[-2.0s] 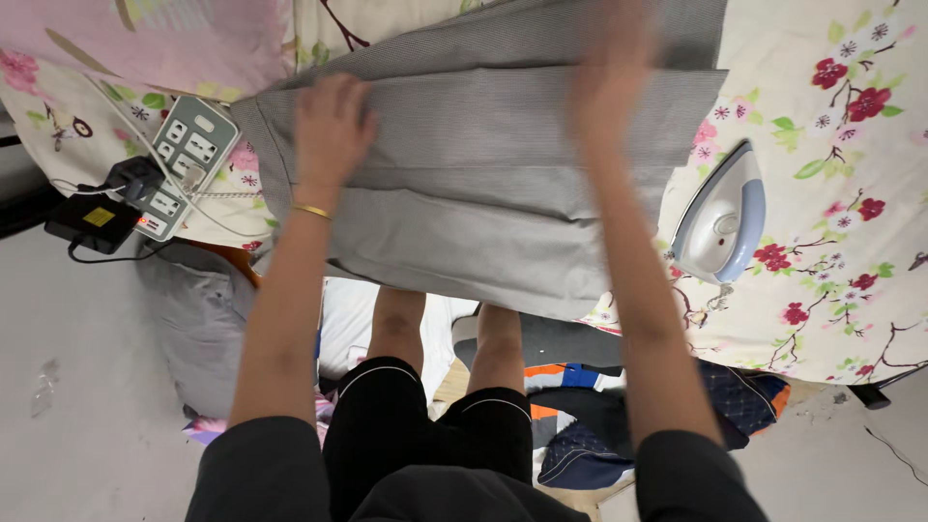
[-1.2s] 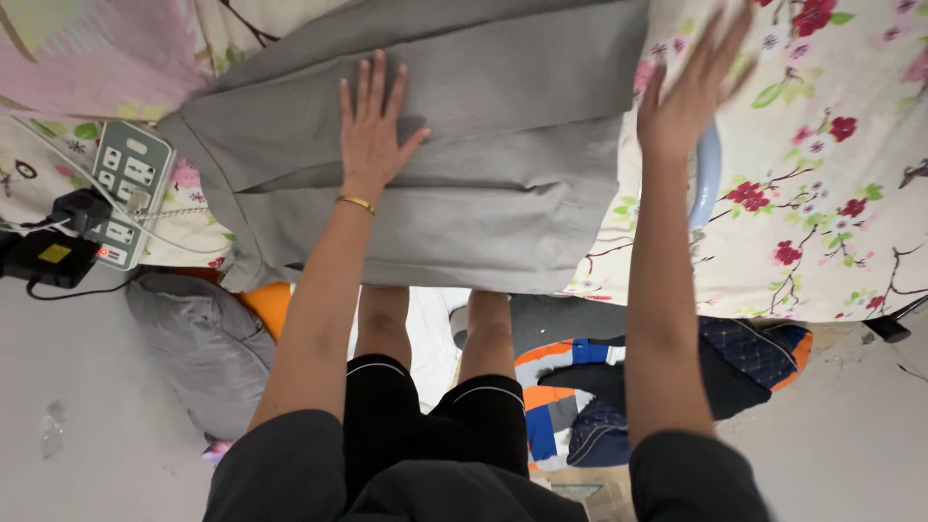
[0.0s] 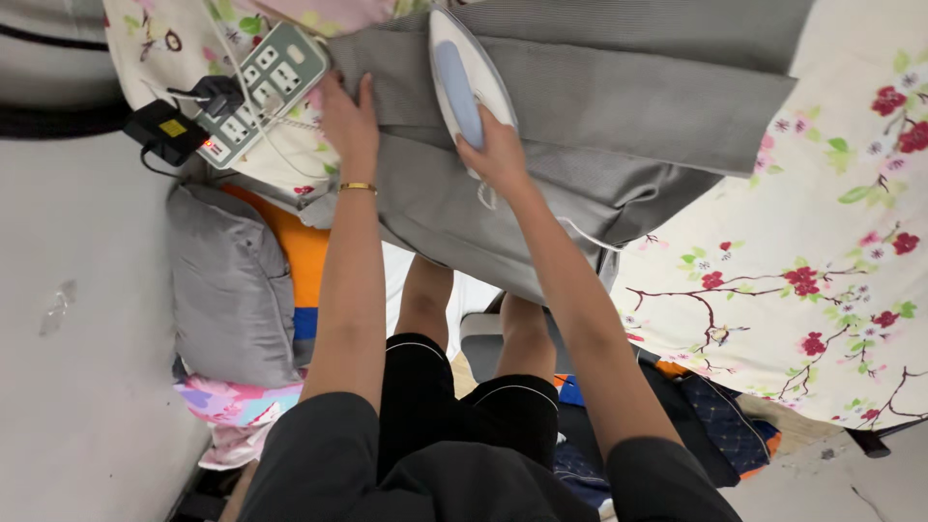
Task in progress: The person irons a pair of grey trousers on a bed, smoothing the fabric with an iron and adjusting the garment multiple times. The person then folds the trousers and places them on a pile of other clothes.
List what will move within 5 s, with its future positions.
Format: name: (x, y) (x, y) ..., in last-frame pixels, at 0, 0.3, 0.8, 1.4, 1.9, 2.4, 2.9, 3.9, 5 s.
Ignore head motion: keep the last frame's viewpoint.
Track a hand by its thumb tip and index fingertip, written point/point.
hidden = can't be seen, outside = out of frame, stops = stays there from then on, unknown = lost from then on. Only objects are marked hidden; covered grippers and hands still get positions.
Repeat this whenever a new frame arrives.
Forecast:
grey pleated garment: (544, 123) (523, 127) (522, 136) (510, 139) (510, 139) (542, 142) (542, 150) (512, 146) (510, 150)
white and blue iron: (468, 90) (542, 82) (544, 86) (698, 93) (757, 64) (500, 101) (535, 98) (676, 106) (728, 200)
left hand: (365, 77)/(336, 71) (358, 75)/(338, 72) (352, 77)/(328, 66) (487, 97)/(473, 49) (545, 121)/(555, 72) (358, 101)/(334, 91) (349, 104)/(329, 92) (342, 98)/(321, 87) (370, 135)/(335, 113)
right hand: (462, 136)/(477, 103) (531, 113)/(547, 97) (539, 116)/(549, 96) (687, 116)/(701, 103) (740, 89)/(756, 85) (502, 139)/(515, 115) (527, 131)/(542, 106) (668, 145)/(689, 119) (772, 217)/(747, 227)

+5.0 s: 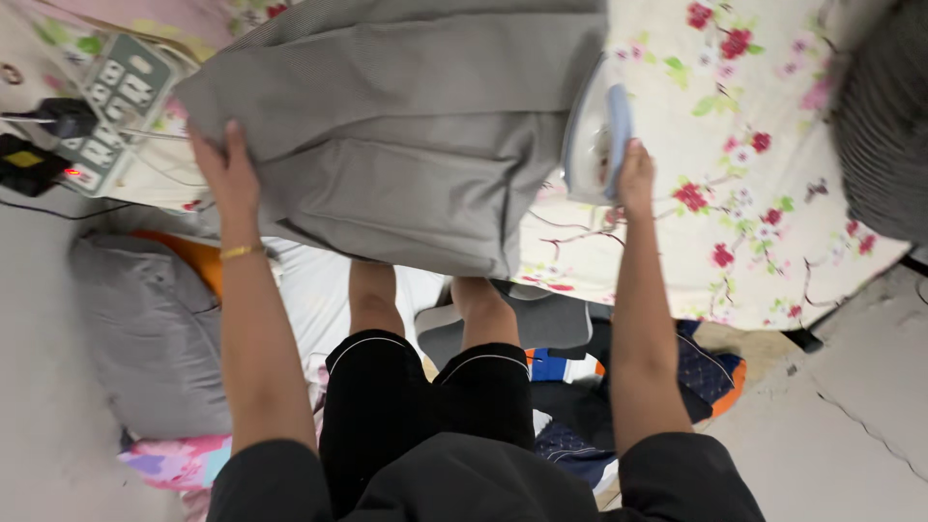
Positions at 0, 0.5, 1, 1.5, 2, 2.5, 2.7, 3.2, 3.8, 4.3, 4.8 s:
grey pleated garment: (399, 130) (418, 168) (452, 176) (382, 312) (176, 350) (2, 356) outside outside outside outside outside
white and blue iron: (597, 133) (588, 165) (589, 167) (589, 179) stops
left hand: (231, 124)/(193, 109) (281, 215)/(250, 188) (344, 200)/(295, 180) (270, 361)/(236, 344) (83, 422)/(59, 399) outside outside outside outside outside outside
right hand: (635, 139)/(621, 155) (605, 168)/(609, 164) (604, 159)/(640, 147) (477, 194)/(486, 168) (189, 162)/(191, 147) (186, 64)/(201, 55) (194, 88)/(201, 68) (123, 229)/(114, 162) outside outside outside

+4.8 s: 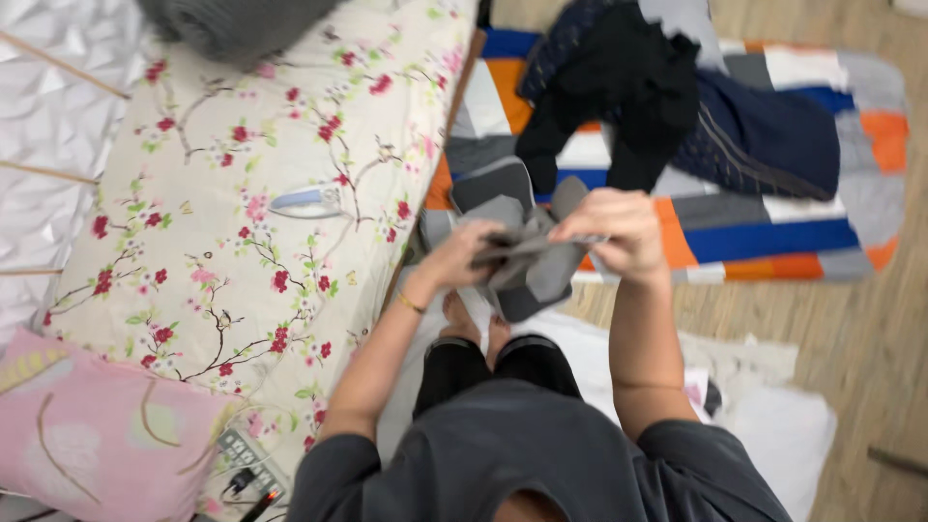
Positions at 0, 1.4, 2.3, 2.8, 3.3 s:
grey pleated garment: (534, 258) (911, 207) outside outside outside
left hand: (492, 269)/(501, 242) (799, 139)/(809, 123) outside outside outside
right hand: (574, 237)/(562, 229) outside outside outside outside

